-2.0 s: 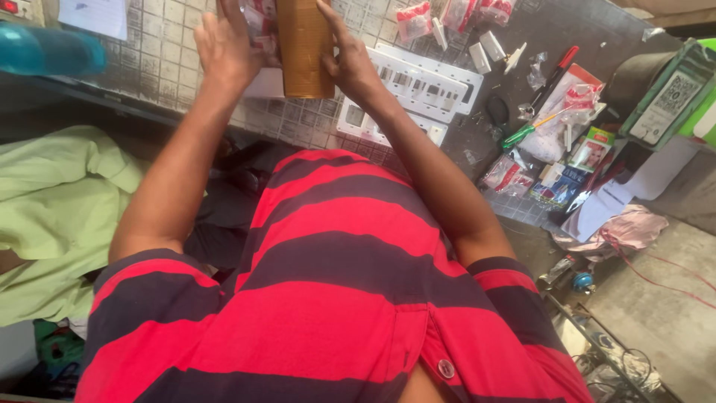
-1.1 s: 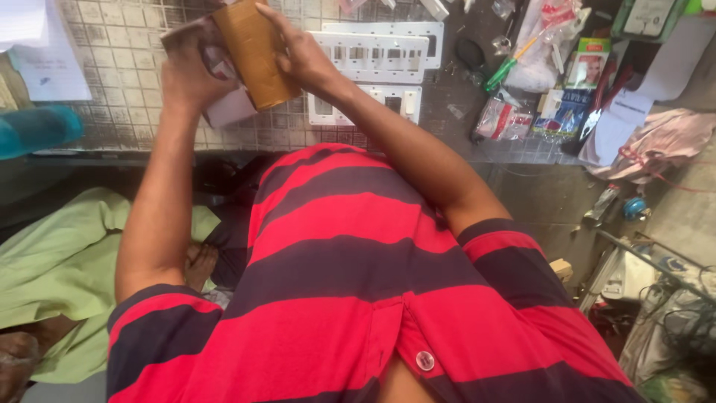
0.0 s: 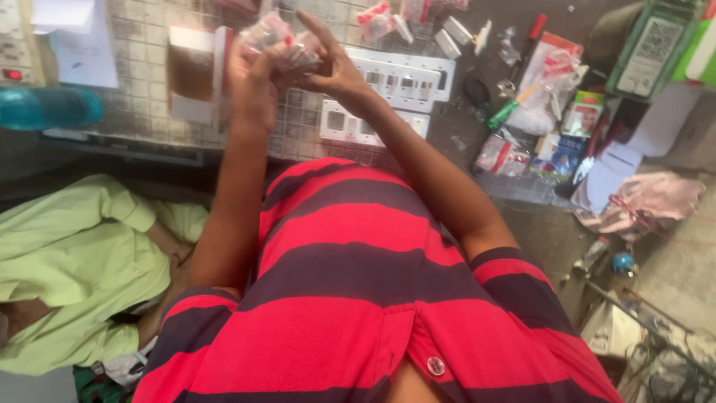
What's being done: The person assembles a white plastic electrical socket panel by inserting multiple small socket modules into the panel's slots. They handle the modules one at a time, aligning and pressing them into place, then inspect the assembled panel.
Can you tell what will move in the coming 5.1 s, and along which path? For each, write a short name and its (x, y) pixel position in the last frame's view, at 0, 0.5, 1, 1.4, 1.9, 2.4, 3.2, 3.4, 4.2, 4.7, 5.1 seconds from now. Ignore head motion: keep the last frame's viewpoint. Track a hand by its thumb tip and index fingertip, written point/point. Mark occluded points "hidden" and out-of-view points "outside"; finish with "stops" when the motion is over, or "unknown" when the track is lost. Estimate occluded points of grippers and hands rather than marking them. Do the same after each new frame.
bunch of plastic-wrapped socket modules: (274, 40) (330, 29) (346, 31) stops
white square socket module: (302, 54) (379, 90) (367, 97) (377, 104) (376, 118) (379, 120) (395, 121) (404, 122) (406, 123) (401, 116) (400, 112)
clear plastic wrapper with red stripe: hidden (375, 87) (361, 95) (371, 100) (370, 117) (373, 115) (390, 119) (397, 120) (403, 116) (396, 107) (397, 106)
left hand: (276, 43)/(263, 22) (340, 21)/outside (375, 98)/(376, 96) (373, 108)/(380, 100) (364, 114)/(367, 113) (361, 112)/(366, 105) (388, 100)/(388, 108) (398, 115)/(393, 113) (409, 103)/(406, 104) (394, 89)/(392, 90) (390, 88)/(393, 88)
right hand: (291, 82)/(297, 9) (373, 105)/(380, 80) (382, 104)/(385, 92) (404, 97)/(399, 103) (387, 110)/(375, 107) (379, 128)/(381, 118) (403, 118)/(404, 114) (421, 117)/(409, 115) (414, 124)/(413, 114) (406, 113)/(398, 105) (403, 119)/(398, 114)

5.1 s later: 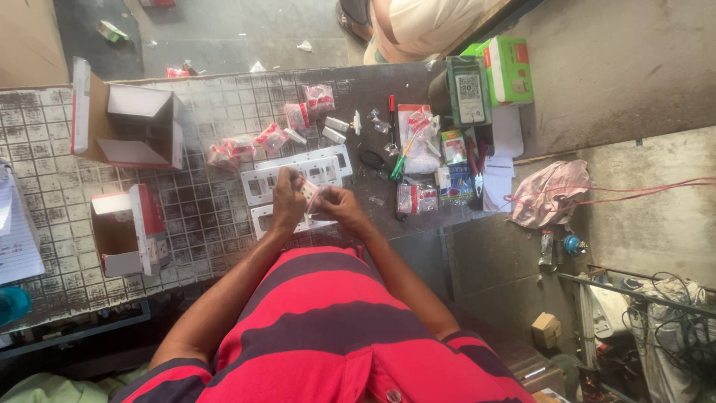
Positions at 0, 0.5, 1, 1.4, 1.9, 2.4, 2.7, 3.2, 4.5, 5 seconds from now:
white square socket module: (310, 194) (330, 185) (332, 193) (326, 195) (358, 181) stops
clear plastic wrapper with red stripe: (307, 190) (326, 180) (331, 188) (323, 184) (302, 172) (265, 138) (272, 158) (285, 191) hidden hidden
socket module in red-striped packet: (271, 139) (271, 139) (271, 139) (271, 139) (271, 139) (271, 139) (274, 138) (316, 183) (295, 198) (307, 180)
left hand: (295, 179)/(297, 178) (329, 170)/(327, 169) (335, 178)/(330, 177) (314, 168)/(319, 172) (307, 163)/(300, 170) (268, 135)/(261, 117) (293, 143)/(273, 144) (308, 188)/(307, 179) (288, 178)/(296, 191) (314, 185)/(313, 176)
right hand: (314, 198)/(310, 196) (329, 193)/(326, 188) (326, 196)/(327, 186) (317, 198)/(328, 189) (359, 182)/(360, 180) (371, 186)/(374, 186) (344, 184)/(343, 182) (322, 179)/(322, 181) (307, 196)/(311, 190) (329, 181)/(323, 180)

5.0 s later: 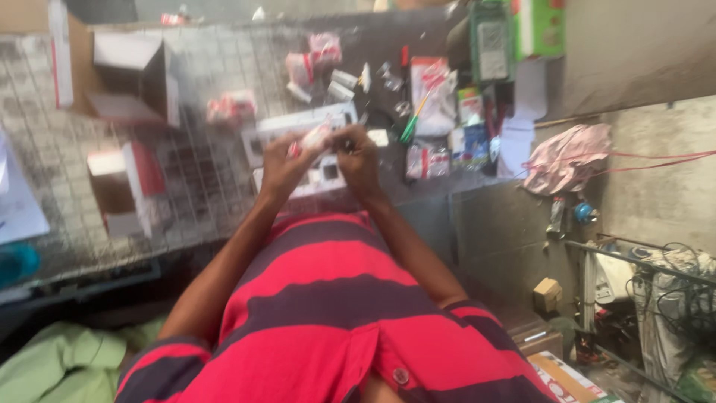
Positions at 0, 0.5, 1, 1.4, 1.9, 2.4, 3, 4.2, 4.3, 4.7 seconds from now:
white square socket module: (377, 138) (377, 138) (377, 138) (377, 138) (377, 138) (377, 138) (377, 138) (335, 176) (323, 181) (306, 185)
clear plastic wrapper with red stripe: hidden (280, 153) (307, 153) (314, 153) (335, 155) hidden hidden (224, 152) stops
socket module in red-striped packet: (313, 140) (307, 146) (326, 143) (337, 151) (349, 158) (303, 143) (272, 100) hidden hidden hidden
left hand: (321, 146)/(320, 136) (310, 151)/(307, 135) (329, 157)/(330, 153) (328, 154)/(324, 159) (348, 161)/(338, 148) (318, 146)/(315, 138) (285, 86)/(271, 83) (280, 203)/(264, 175) (280, 206)/(261, 170) (277, 197)/(272, 161)
right hand: (338, 141)/(331, 140) (325, 147)/(325, 123) (356, 139)/(351, 145) (351, 155)/(347, 150) (354, 164)/(357, 155) (317, 141)/(319, 141) (280, 88)/(282, 87) (342, 181)/(346, 165) (330, 187)/(332, 171) (314, 183)/(316, 171)

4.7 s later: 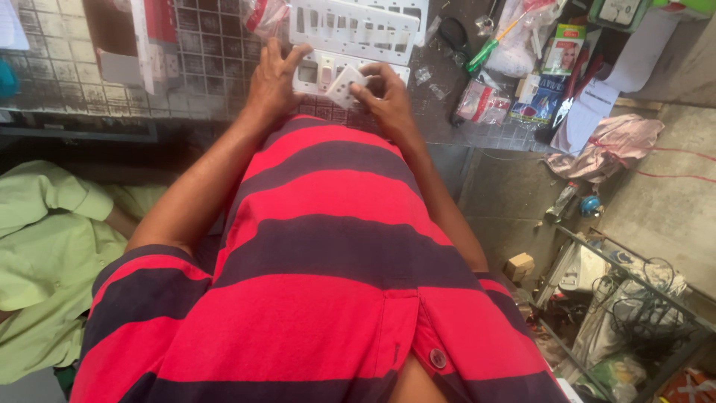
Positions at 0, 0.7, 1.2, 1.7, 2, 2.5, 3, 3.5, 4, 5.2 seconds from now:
white square socket module: (347, 86) (319, 74) (336, 42) (370, 19) (361, 23) (352, 13) outside outside (339, 2) hidden
white plastic socket panel: (348, 77) (351, 81) (351, 68) (349, 56) (344, 60) (340, 55) (303, 45) (327, 49) (330, 50) (286, 26)
left hand: (302, 91)/(309, 45) (314, 98)/(299, 51) (324, 75)/outside (357, 25)/(354, 9) (344, 25)/(345, 11) (341, 17)/(338, 3) outside (338, 9)/outside (347, 16)/outside outside
right hand: (351, 88)/(356, 74) (307, 76)/(312, 59) (338, 58)/(343, 36) (379, 31)/outside (367, 35)/(372, 1) (376, 4)/outside (426, 69)/(430, 60) (407, 52)/(411, 50) (364, 22)/(363, 16) (419, 68)/(423, 63)

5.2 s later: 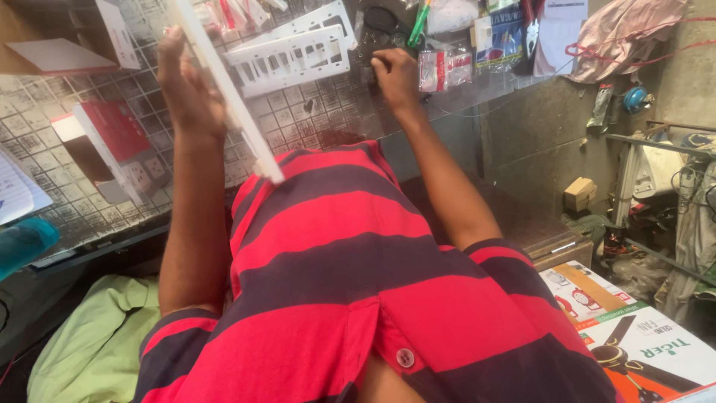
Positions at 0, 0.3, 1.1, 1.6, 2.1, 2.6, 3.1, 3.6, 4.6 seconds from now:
white square socket module: hidden hidden (265, 49) (270, 37) (280, 41) (288, 39) (294, 40) (296, 35) (301, 39)
white plastic socket panel: (227, 90) (250, 109) (262, 130) (265, 127) (272, 125) (281, 123) (284, 123) (286, 121) (291, 126)
left hand: (174, 33)/(211, 37) (205, 30)/(246, 56) (237, 29)/(278, 66) (243, 23)/(284, 57) (255, 21)/(287, 69) (266, 21)/(291, 70) (274, 18)/(298, 66) (279, 17)/(306, 62) (279, 26)/(310, 66)
right hand: (373, 56)/(376, 50) (366, 43)/(369, 43) (280, 39)/(273, 25) (282, 41)/(271, 19) (283, 40)/(278, 21) (292, 34)/(296, 24) (293, 36)/outside (305, 24)/outside (311, 23)/outside

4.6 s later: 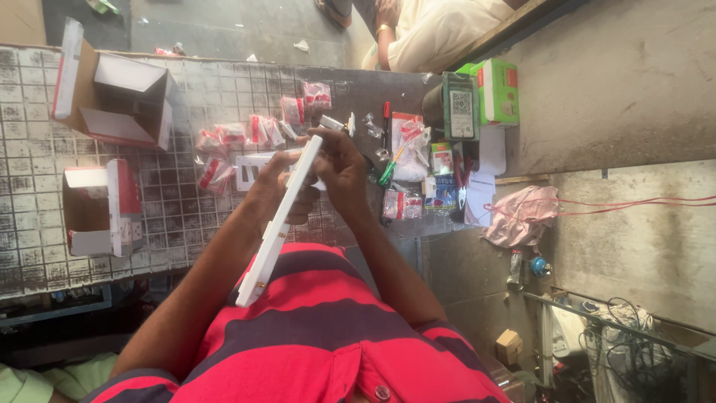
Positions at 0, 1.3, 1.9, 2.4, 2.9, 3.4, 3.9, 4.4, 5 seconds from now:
white square socket module: (305, 163) (289, 219) (305, 220) (302, 228) (303, 231) (296, 233) (296, 267) (283, 276) (291, 277)
white plastic socket panel: (279, 222) (258, 243) (261, 248) (258, 248) (264, 243) (278, 231) (289, 250) (286, 259) (291, 259)
left hand: (293, 152)/(306, 182) (287, 214)/(273, 194) (297, 219)/(290, 201) (302, 218)/(287, 206) (294, 221)/(294, 210) (293, 225)/(299, 216) (280, 265)/(299, 252) (262, 265)/(279, 250) (276, 263)/(290, 248)
right hand: (316, 156)/(314, 133) (348, 183)/(351, 176) (325, 212)/(326, 215) (306, 215)/(317, 202) (339, 179)/(340, 177) (337, 170)/(338, 167) (342, 165)/(345, 166) (304, 268)/(303, 254) (301, 268)/(299, 259)

